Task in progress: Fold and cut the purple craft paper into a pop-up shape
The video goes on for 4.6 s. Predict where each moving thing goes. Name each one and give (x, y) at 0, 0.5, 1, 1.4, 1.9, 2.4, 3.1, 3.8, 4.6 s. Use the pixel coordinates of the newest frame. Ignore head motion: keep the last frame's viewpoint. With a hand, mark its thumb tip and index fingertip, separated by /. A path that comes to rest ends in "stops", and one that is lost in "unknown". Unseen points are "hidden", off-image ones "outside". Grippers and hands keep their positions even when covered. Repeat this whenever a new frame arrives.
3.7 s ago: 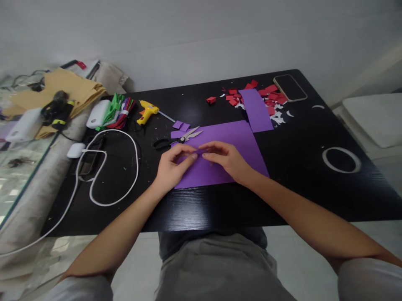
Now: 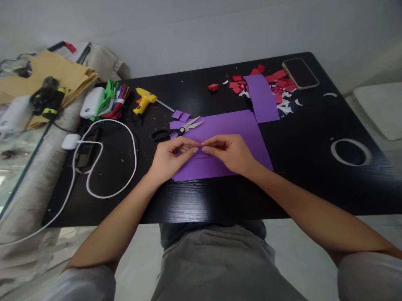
right hand: (200, 150)/(199, 147) (201, 149)/(201, 145) (202, 148)/(200, 146) (201, 148)/(200, 146) (201, 143)/(204, 147) (202, 146)/(202, 149) (201, 148)/(202, 149) (205, 144)/(207, 145) (202, 146)/(204, 148)

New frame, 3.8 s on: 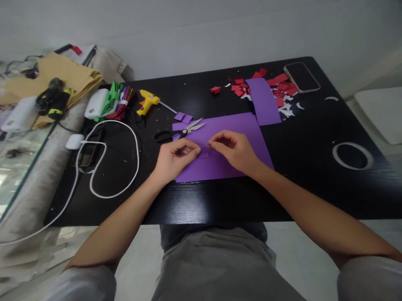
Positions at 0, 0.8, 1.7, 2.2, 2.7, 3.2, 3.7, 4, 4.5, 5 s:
left hand: (202, 151)/(200, 152) (198, 151)/(199, 149) (201, 152)/(199, 143) (202, 150)/(201, 149) (199, 150)/(201, 148) (202, 152)/(197, 142) (202, 152)/(201, 147) (201, 150)/(202, 149) (201, 151)/(198, 141) (203, 151)/(199, 145)
right hand: (207, 146)/(209, 146) (205, 148)/(206, 150) (204, 151)/(206, 143) (203, 151)/(204, 147) (207, 149)/(206, 144) (202, 152)/(205, 145) (200, 152)/(205, 152) (202, 149)/(204, 150) (203, 151)/(202, 142) (204, 149)/(203, 145)

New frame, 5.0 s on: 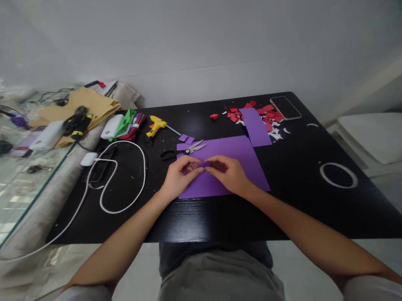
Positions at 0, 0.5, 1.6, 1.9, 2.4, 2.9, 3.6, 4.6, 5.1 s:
left hand: (204, 169)/(201, 164) (203, 169)/(200, 169) (203, 168)/(200, 170) (203, 168)/(200, 170) (204, 170)/(201, 172) (205, 171)/(203, 173) (203, 169)/(203, 172) (203, 168)/(200, 164) (202, 168)/(199, 158)
right hand: (205, 168)/(204, 164) (204, 171)/(205, 162) (202, 171)/(205, 169) (204, 170)/(209, 174) (204, 170)/(209, 175) (204, 168)/(207, 169) (205, 167)/(206, 170) (203, 171)/(207, 168) (205, 169)/(207, 163)

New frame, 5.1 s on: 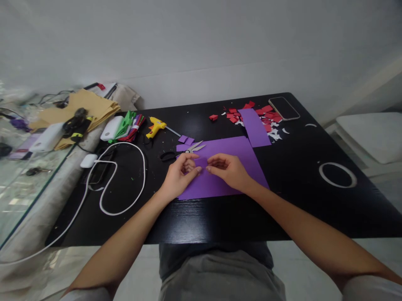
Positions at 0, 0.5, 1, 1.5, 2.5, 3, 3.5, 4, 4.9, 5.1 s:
left hand: (202, 168)/(199, 158) (203, 170)/(200, 157) (202, 169)/(199, 159) (201, 167)/(196, 162) (202, 169)/(197, 164) (200, 169)/(195, 165) (200, 170)/(196, 165) (199, 169)/(197, 161) (202, 170)/(199, 173) (202, 169)/(198, 173)
right hand: (205, 170)/(207, 164) (204, 167)/(208, 166) (204, 167)/(209, 166) (203, 170)/(207, 168) (202, 171)/(208, 171) stops

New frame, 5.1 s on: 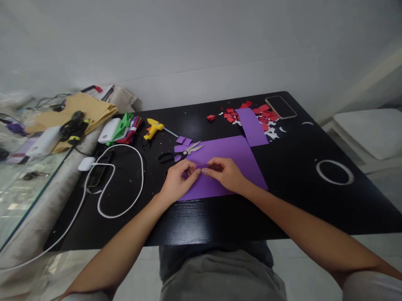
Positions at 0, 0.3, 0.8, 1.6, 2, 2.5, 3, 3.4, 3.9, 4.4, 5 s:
small purple paper piece: (202, 167) (202, 165) (203, 161) (210, 154) (210, 153) (210, 153) (209, 155) (205, 162) (199, 170) (186, 155) (171, 153)
black-handled scissors: (183, 153) (183, 153) (183, 153) (179, 152) (178, 151) (170, 149) (162, 151) stops
left hand: (200, 170)/(196, 174) (199, 168)/(196, 172) (192, 163)/(190, 160) (182, 158)/(181, 151) (180, 156)/(180, 148) (172, 153)/(171, 146) (164, 153)/(161, 150) (174, 155)/(173, 152) (196, 169)/(192, 174) (183, 158)/(180, 164) (168, 153)/(167, 161)
right hand: (199, 171)/(206, 172) (202, 168)/(205, 166) (204, 163)/(208, 162) (212, 155)/(214, 153) (212, 155)/(214, 153) (212, 154)/(214, 153) (210, 157)/(212, 154) (207, 162)/(210, 156) (199, 169)/(208, 167) (207, 159)/(209, 159) (219, 155)/(225, 142)

